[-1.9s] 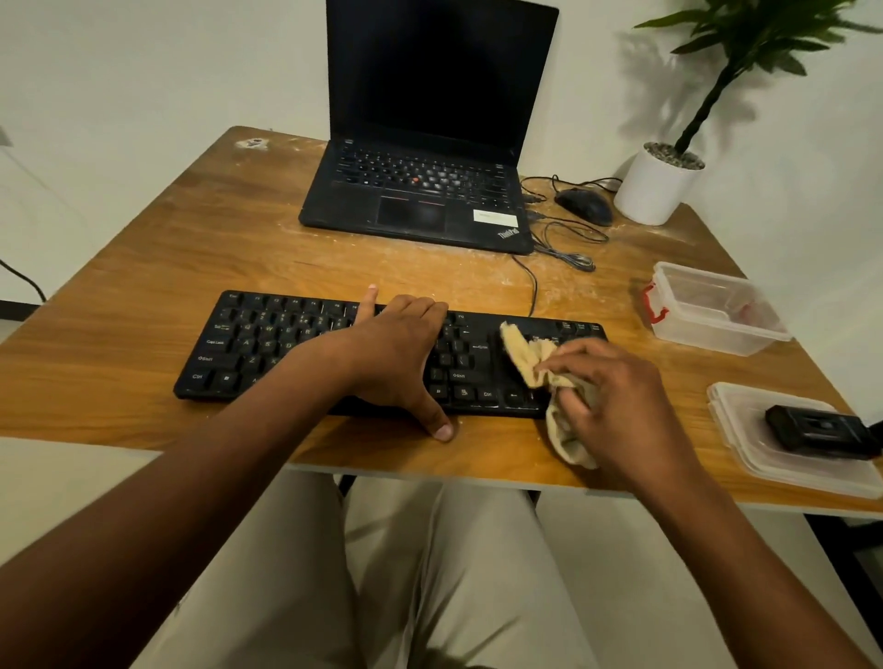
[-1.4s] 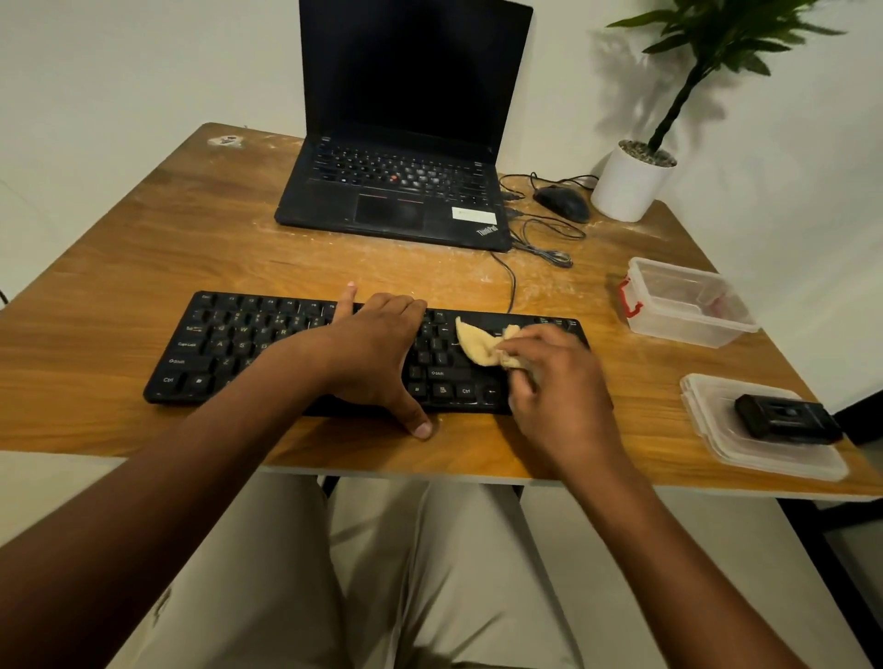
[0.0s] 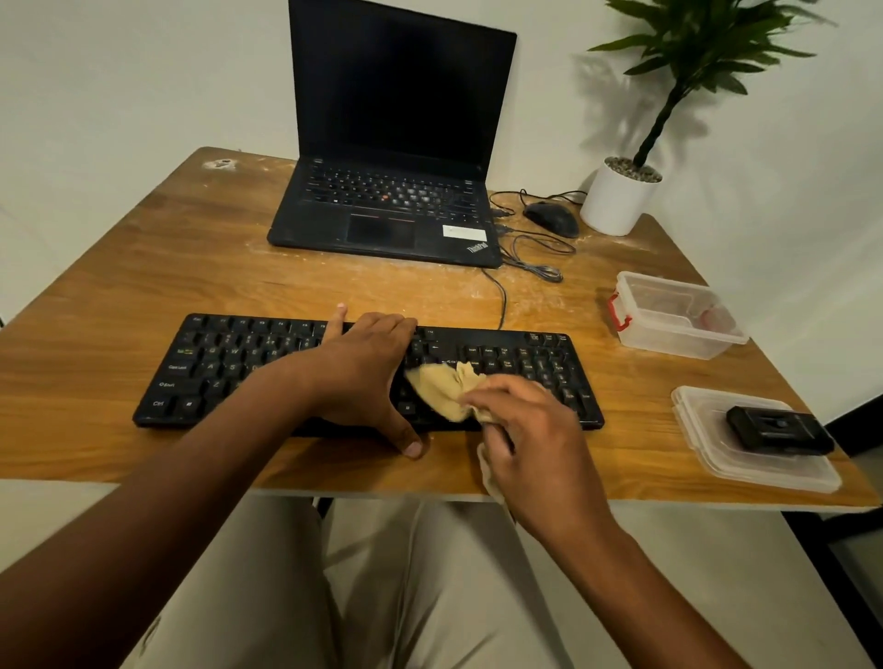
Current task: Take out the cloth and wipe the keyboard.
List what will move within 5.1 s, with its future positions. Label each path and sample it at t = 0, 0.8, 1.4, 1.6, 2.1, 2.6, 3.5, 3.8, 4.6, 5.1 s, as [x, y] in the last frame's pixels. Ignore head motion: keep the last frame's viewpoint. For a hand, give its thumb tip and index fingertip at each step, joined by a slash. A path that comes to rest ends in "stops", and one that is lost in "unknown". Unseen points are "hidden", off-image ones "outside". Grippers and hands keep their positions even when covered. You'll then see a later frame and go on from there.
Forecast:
beige cloth: [455, 390] [506, 333] [510, 334] [576, 334] [548, 324] [515, 365] [532, 354] [516, 363] [557, 389] [535, 340]
clear plastic box with red latches: [675, 316] [675, 316] [675, 316] [680, 312] [697, 312] stops
left hand: [424, 448]/[417, 314] [468, 437]/[457, 318] stops
right hand: [496, 427]/[463, 400] [511, 329]/[501, 310] [522, 334]/[507, 313] [584, 330]/[573, 314] [561, 324]/[553, 306] [564, 399]/[518, 370] [583, 354]/[554, 311] [560, 388]/[517, 350] [593, 430]/[558, 384] [572, 374]/[539, 336]

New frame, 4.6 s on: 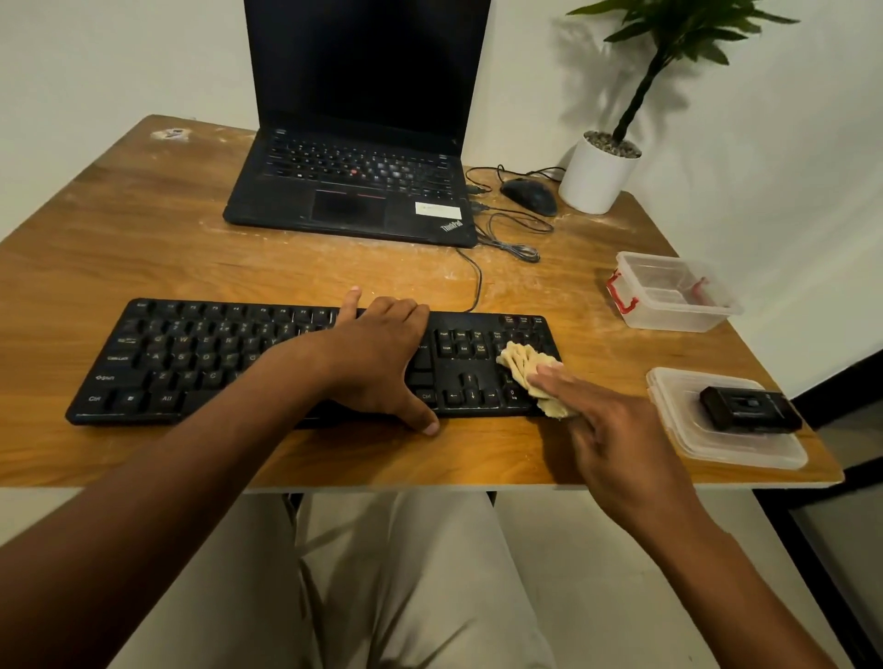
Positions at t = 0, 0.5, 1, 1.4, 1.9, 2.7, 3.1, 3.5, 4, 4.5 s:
beige cloth: [531, 374] [509, 322] [514, 300] [522, 375] [497, 317] [519, 313] [551, 397] [556, 413] [540, 397] [540, 376]
left hand: [438, 426]/[429, 304] [437, 426]/[428, 303] [436, 428]/[430, 302] [436, 429]/[429, 303] [437, 429]/[428, 302] [436, 428]/[430, 302] [439, 428]/[430, 301] [453, 398]/[451, 288] [481, 363]/[490, 306] [498, 349]/[513, 318]
right hand: [567, 414]/[532, 369] [547, 358]/[513, 318] [549, 316]/[529, 273] [553, 416]/[511, 371] [523, 357]/[490, 320] [542, 346]/[515, 309] [572, 427]/[543, 378] [556, 383]/[538, 348] [555, 408]/[531, 337] [553, 362]/[534, 307]

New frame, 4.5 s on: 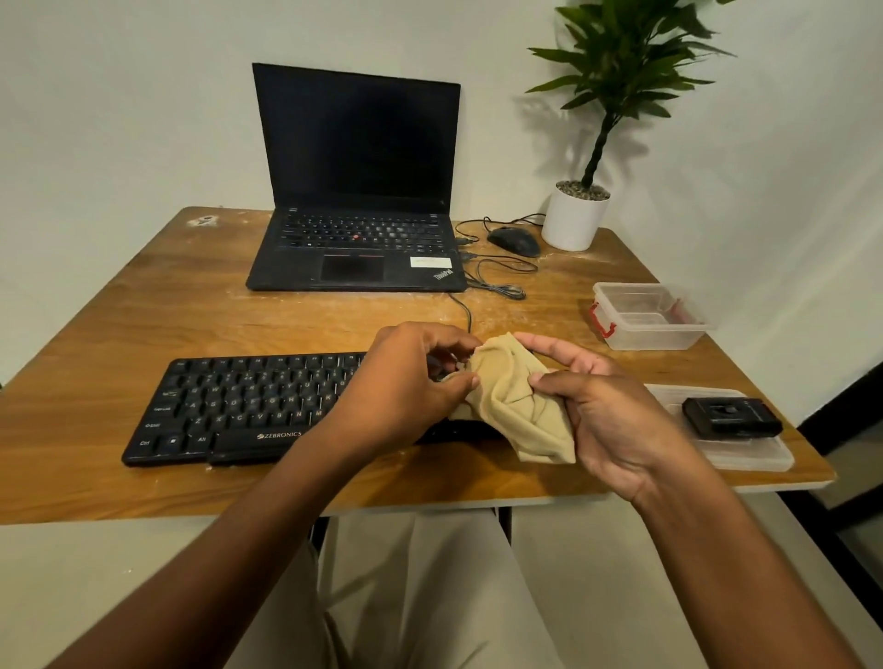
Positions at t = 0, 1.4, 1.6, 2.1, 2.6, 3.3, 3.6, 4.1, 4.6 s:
beige cloth: [516, 395] [475, 334] [493, 329] [477, 330] [466, 327] [483, 337] [483, 327] [533, 304] [648, 264]
left hand: [478, 375]/[488, 347] [449, 323]/[443, 297] [452, 324]/[423, 302] [457, 312]/[461, 309] [445, 317]/[436, 294] [458, 363]/[455, 348] [452, 324]/[459, 319] [506, 321]/[502, 301] [602, 275]/[603, 268]
right hand: [525, 382]/[505, 337] [522, 310]/[516, 267] [517, 305]/[510, 262] [509, 317]/[513, 273] [494, 328]/[498, 291] [497, 338]/[499, 287] [508, 321]/[513, 301] [574, 305]/[566, 290] [677, 263]/[667, 265]

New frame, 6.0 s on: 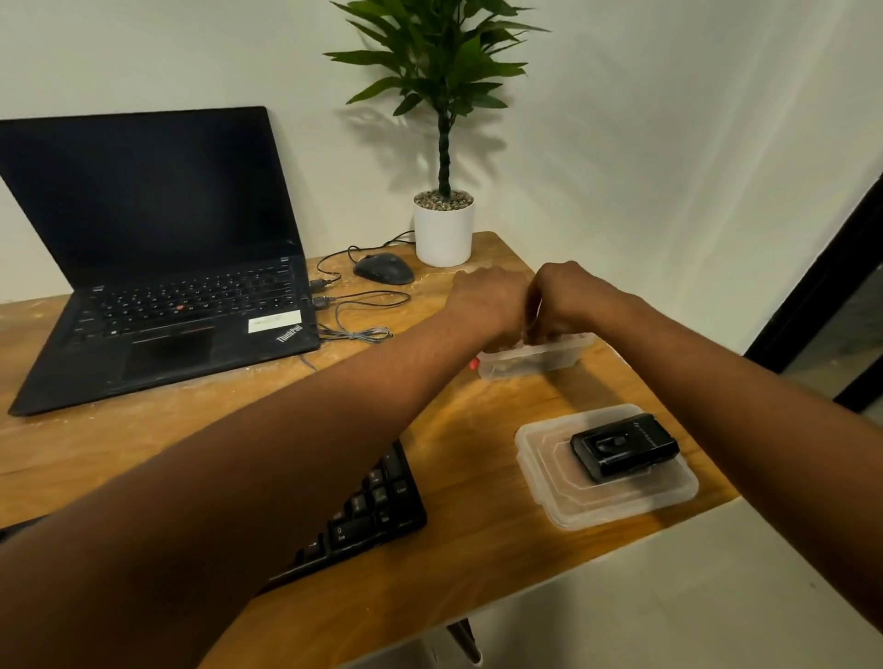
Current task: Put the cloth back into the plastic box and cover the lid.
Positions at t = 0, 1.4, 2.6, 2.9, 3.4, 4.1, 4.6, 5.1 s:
clear plastic lid: [606, 465] [606, 465] [606, 465] [606, 465] [606, 465] [615, 468] [594, 406] [538, 316]
small black device: [624, 446] [629, 445] [528, 324] [526, 330] stops
left hand: [513, 325]/[509, 312] [619, 474]/[596, 433] [513, 344]/[501, 311] [506, 347]/[503, 316] [535, 350]/[516, 302] [596, 525]/[564, 421] [576, 463]/[548, 385] [523, 357]/[507, 297]
right hand: [532, 340]/[536, 322] [650, 477]/[621, 416] [546, 339]/[527, 310] [538, 344]/[521, 316] [573, 338]/[558, 288] [648, 505]/[610, 387] [636, 456]/[598, 342] [572, 356]/[552, 274]

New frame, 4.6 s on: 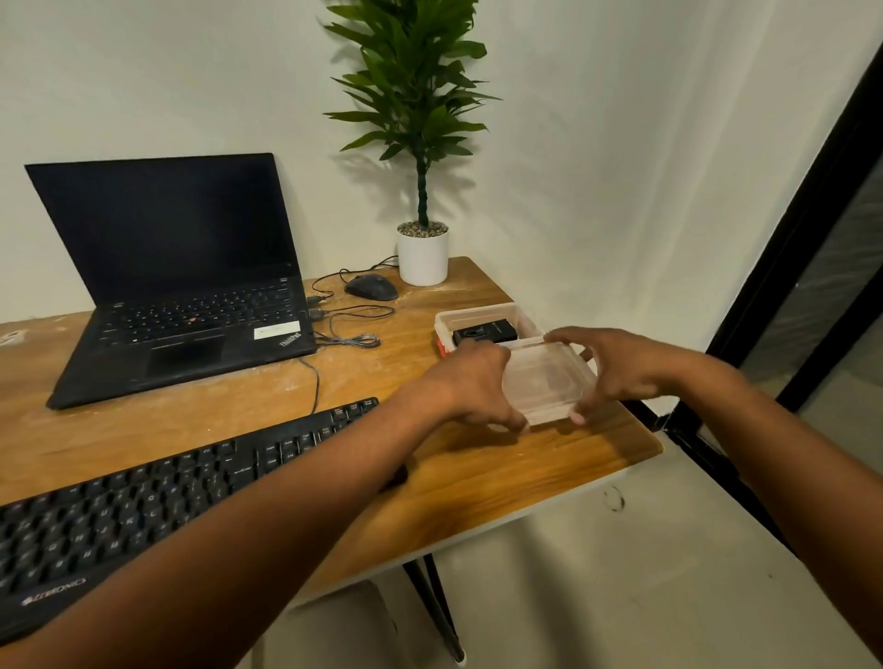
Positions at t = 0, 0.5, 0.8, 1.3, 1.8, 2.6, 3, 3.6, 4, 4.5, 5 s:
clear plastic lid: [539, 382] [499, 319] [494, 324] [492, 328] [492, 327] [493, 328] [492, 328] [492, 328] [490, 327] [469, 311] [462, 309]
left hand: [527, 428]/[507, 371] [486, 349]/[473, 304] [481, 349]/[469, 305] [482, 350]/[468, 307] [457, 320]/[445, 325] [465, 328]/[435, 307] [459, 327]/[439, 308] [460, 328]/[437, 310] [460, 326]/[432, 321] [438, 312]/[423, 318] [412, 299]/[399, 313]
right hand: [574, 422]/[546, 337] [526, 349]/[511, 286] [517, 345]/[502, 294] [519, 348]/[505, 300] [521, 320]/[524, 326] [518, 325]/[525, 328] [518, 326]/[527, 330] [511, 320]/[531, 321] [515, 323]/[537, 318] [498, 306]/[516, 305] [468, 284]/[487, 263]

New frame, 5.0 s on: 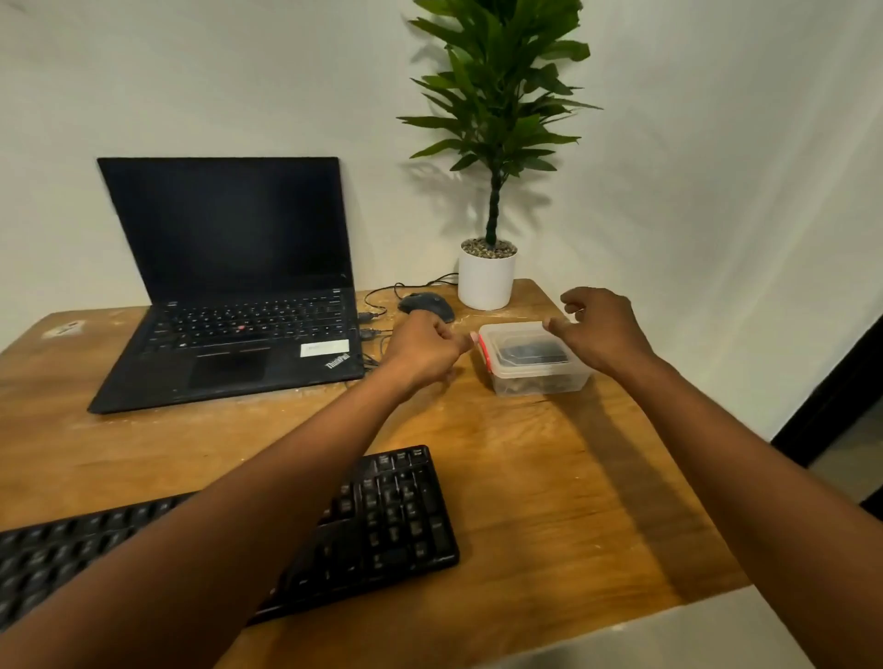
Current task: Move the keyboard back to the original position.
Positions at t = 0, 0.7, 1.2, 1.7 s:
black keyboard: [221, 559] [221, 559] [207, 556] [218, 470]
left hand: [476, 334]/[458, 347] [186, 560]/[192, 411] outside/[107, 485] [60, 572]/[132, 411]
right hand: [541, 321]/[564, 297] [322, 555]/[328, 385] [352, 616]/[332, 444] [341, 512]/[326, 381]

